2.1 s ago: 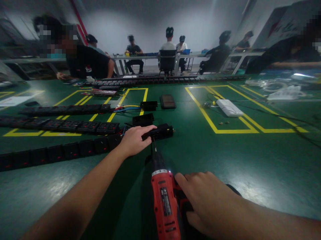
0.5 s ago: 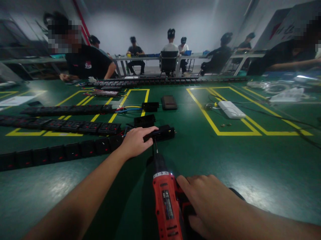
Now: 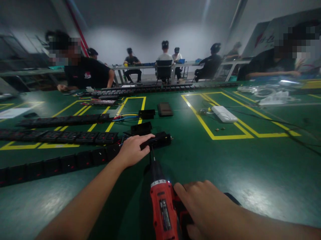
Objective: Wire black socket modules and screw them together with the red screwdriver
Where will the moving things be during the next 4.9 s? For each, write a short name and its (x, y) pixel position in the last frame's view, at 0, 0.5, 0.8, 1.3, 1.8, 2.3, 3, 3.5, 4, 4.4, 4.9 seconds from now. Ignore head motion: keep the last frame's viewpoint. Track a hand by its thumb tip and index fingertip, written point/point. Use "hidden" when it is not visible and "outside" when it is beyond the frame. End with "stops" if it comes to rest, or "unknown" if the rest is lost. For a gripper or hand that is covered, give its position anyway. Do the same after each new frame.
black socket strip with end housing: (84, 160) (85, 159) (84, 160) (76, 161) (77, 160) (79, 160) (84, 160) stops
right hand: (191, 220)/(181, 203) (185, 224)/(180, 197) (186, 225)/(181, 198) (193, 219)/(179, 197) (193, 215)/(180, 199) (195, 219)/(181, 201) (193, 220)/(181, 201) stops

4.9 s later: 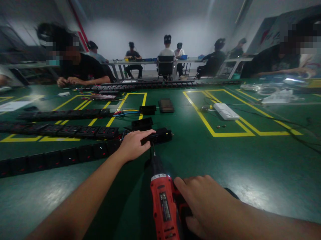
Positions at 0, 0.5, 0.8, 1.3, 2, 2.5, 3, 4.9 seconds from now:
red cordless screwdriver: (166, 205) (166, 205) (166, 204) (165, 204) (166, 204) (166, 204) (166, 204) (172, 205)
right hand: (191, 211)/(180, 197) (193, 212)/(181, 196) (192, 212)/(182, 196) (192, 211)/(181, 196) (193, 211)/(181, 196) (192, 211)/(181, 196) (191, 211)/(181, 196) (199, 215)/(178, 196)

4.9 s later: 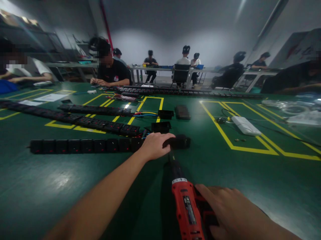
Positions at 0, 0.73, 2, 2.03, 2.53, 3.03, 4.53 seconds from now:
red cordless screwdriver: (190, 208) (231, 181) (216, 144) stops
black socket strip with end housing: (109, 145) (110, 146) (144, 158) (140, 158) (68, 148) (49, 144) (113, 148)
black socket strip with colored wires: (83, 121) (83, 121) (83, 121) (83, 121) (83, 121) (83, 121) (87, 128)
left hand: (169, 145)/(175, 137) (171, 146)/(175, 137) (157, 162)/(162, 151) (154, 162)/(159, 151) (91, 153)/(101, 149) (81, 149)/(91, 144) (144, 149)/(151, 141)
right hand: (218, 223)/(196, 200) (250, 185)/(229, 165) (226, 152)/(221, 139) stops

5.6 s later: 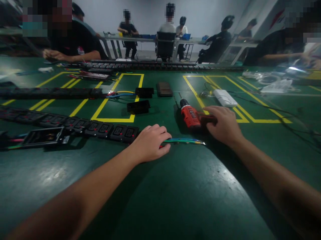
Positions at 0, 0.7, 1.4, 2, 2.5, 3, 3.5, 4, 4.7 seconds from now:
black socket strip with colored wires: (85, 127) (90, 126) (100, 126) (100, 126) (99, 126) (99, 126) (99, 127) (97, 126) (96, 126)
left hand: (170, 145)/(170, 140) (168, 138)/(167, 137) (168, 138)/(168, 137) (167, 137)/(167, 136) (167, 137)/(168, 137) (167, 138)/(168, 137) (168, 143)/(169, 141) (168, 143)/(169, 140) (171, 147)/(173, 143)
right hand: (210, 122)/(203, 109) (190, 150)/(187, 141) (186, 148)/(184, 145) (182, 148)/(175, 142) (187, 151)/(183, 147) (201, 126)/(203, 136) (185, 141)/(180, 138) (185, 140)/(183, 140) (202, 136)/(203, 141)

